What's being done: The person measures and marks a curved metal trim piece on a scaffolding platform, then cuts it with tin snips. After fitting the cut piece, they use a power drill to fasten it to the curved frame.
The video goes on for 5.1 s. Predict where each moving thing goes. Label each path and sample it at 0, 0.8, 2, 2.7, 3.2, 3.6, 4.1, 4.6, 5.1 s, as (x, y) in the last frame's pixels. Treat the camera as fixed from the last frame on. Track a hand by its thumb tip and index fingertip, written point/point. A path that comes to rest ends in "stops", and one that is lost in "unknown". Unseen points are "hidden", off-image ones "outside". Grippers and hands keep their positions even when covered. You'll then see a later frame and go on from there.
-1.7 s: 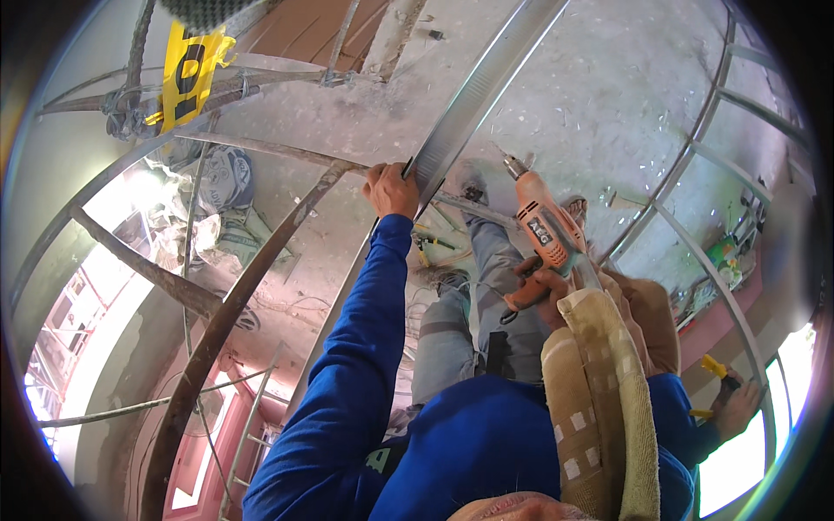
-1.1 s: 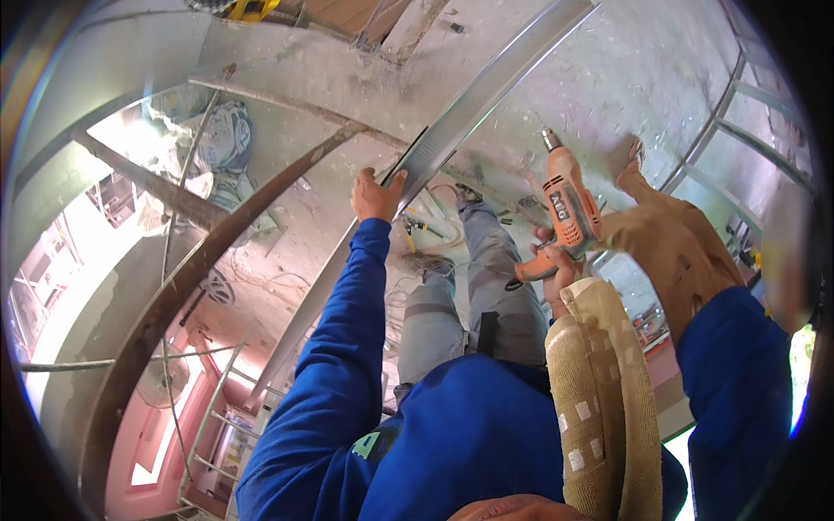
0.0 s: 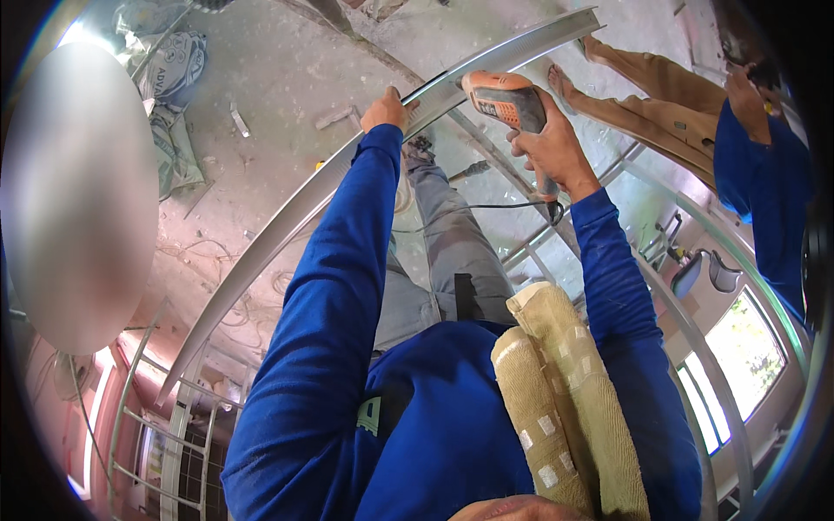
long silver metal channel: (340, 164) (364, 159) (361, 152) (359, 152) (359, 156) stops
orange and gray power drill: (508, 103) (499, 77) (496, 82) (503, 80) (508, 81) (510, 87) (508, 84) (496, 87) (512, 97)
left hand: (418, 99)/(393, 97) (430, 102)/(416, 100) (421, 92)/(408, 95) (422, 90)/(407, 94) (425, 93)/(409, 96) stops
right hand: (519, 135)/(525, 89) (521, 110)/(513, 63) (517, 114)/(519, 65) (524, 111)/(524, 65) (531, 112)/(529, 70) (529, 114)/(527, 69) (528, 109)/(520, 63) (518, 111)/(503, 60) (530, 135)/(529, 98)

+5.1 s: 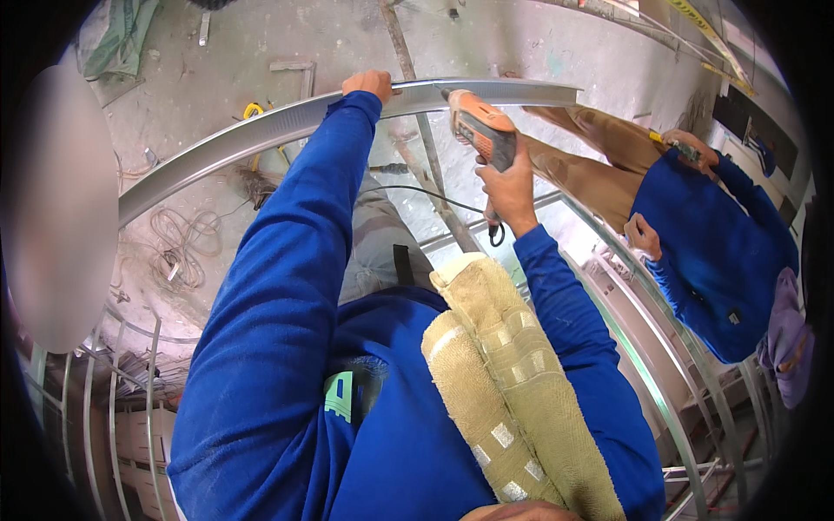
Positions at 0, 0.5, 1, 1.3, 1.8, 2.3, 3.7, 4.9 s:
long silver metal channel: (306, 117) (294, 113) (307, 111) (307, 113) (302, 112) (315, 98) (354, 73) (278, 110)
orange and gray power drill: (485, 129) (498, 144) (486, 139) (486, 140) (514, 138) (462, 213) (428, 207) (454, 206)
left hand: (396, 88)/(381, 85) (379, 79)/(376, 79) (400, 102)/(379, 83) (402, 103)/(381, 84) (402, 103)/(381, 77) (375, 104)/(382, 63) (371, 68)/(384, 64) (383, 100)/(350, 69)
right hand: (485, 166)/(497, 137) (499, 180)/(517, 145) (490, 169)/(507, 132) (486, 170)/(503, 139) (505, 166)/(520, 144) (444, 239)/(468, 222) (413, 236)/(430, 215) (439, 236)/(459, 216)

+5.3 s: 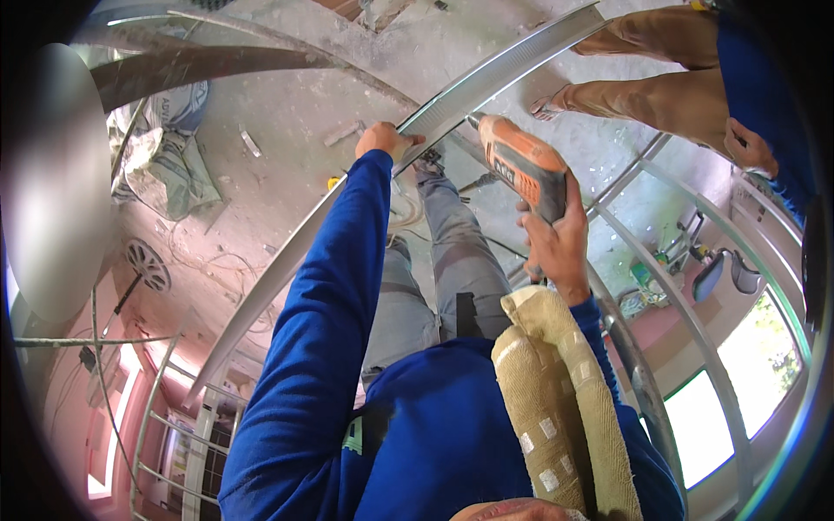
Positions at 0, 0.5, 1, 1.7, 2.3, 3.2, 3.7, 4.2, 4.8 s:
long silver metal channel: (335, 199) (341, 197) (356, 184) (373, 179) (377, 177) (360, 179) (347, 195) (353, 199) (356, 198)
orange and gray power drill: (525, 167) (505, 142) (504, 138) (491, 131) (481, 127) (545, 257) (494, 209) (460, 171) (440, 163)
left hand: (425, 137)/(393, 139) (427, 136)/(399, 136) (434, 132)/(403, 126) (438, 132)/(414, 125) (438, 132)/(416, 124) (423, 129)/(394, 117) (415, 141)/(394, 141) stops
right hand: (531, 215)/(549, 167) (518, 175)/(531, 126) (520, 174)/(531, 121) (516, 163)/(511, 106) (507, 142)/(493, 91) (551, 285)/(571, 246) (512, 251)/(527, 197) (484, 201)/(483, 141) (467, 192)/(458, 132)

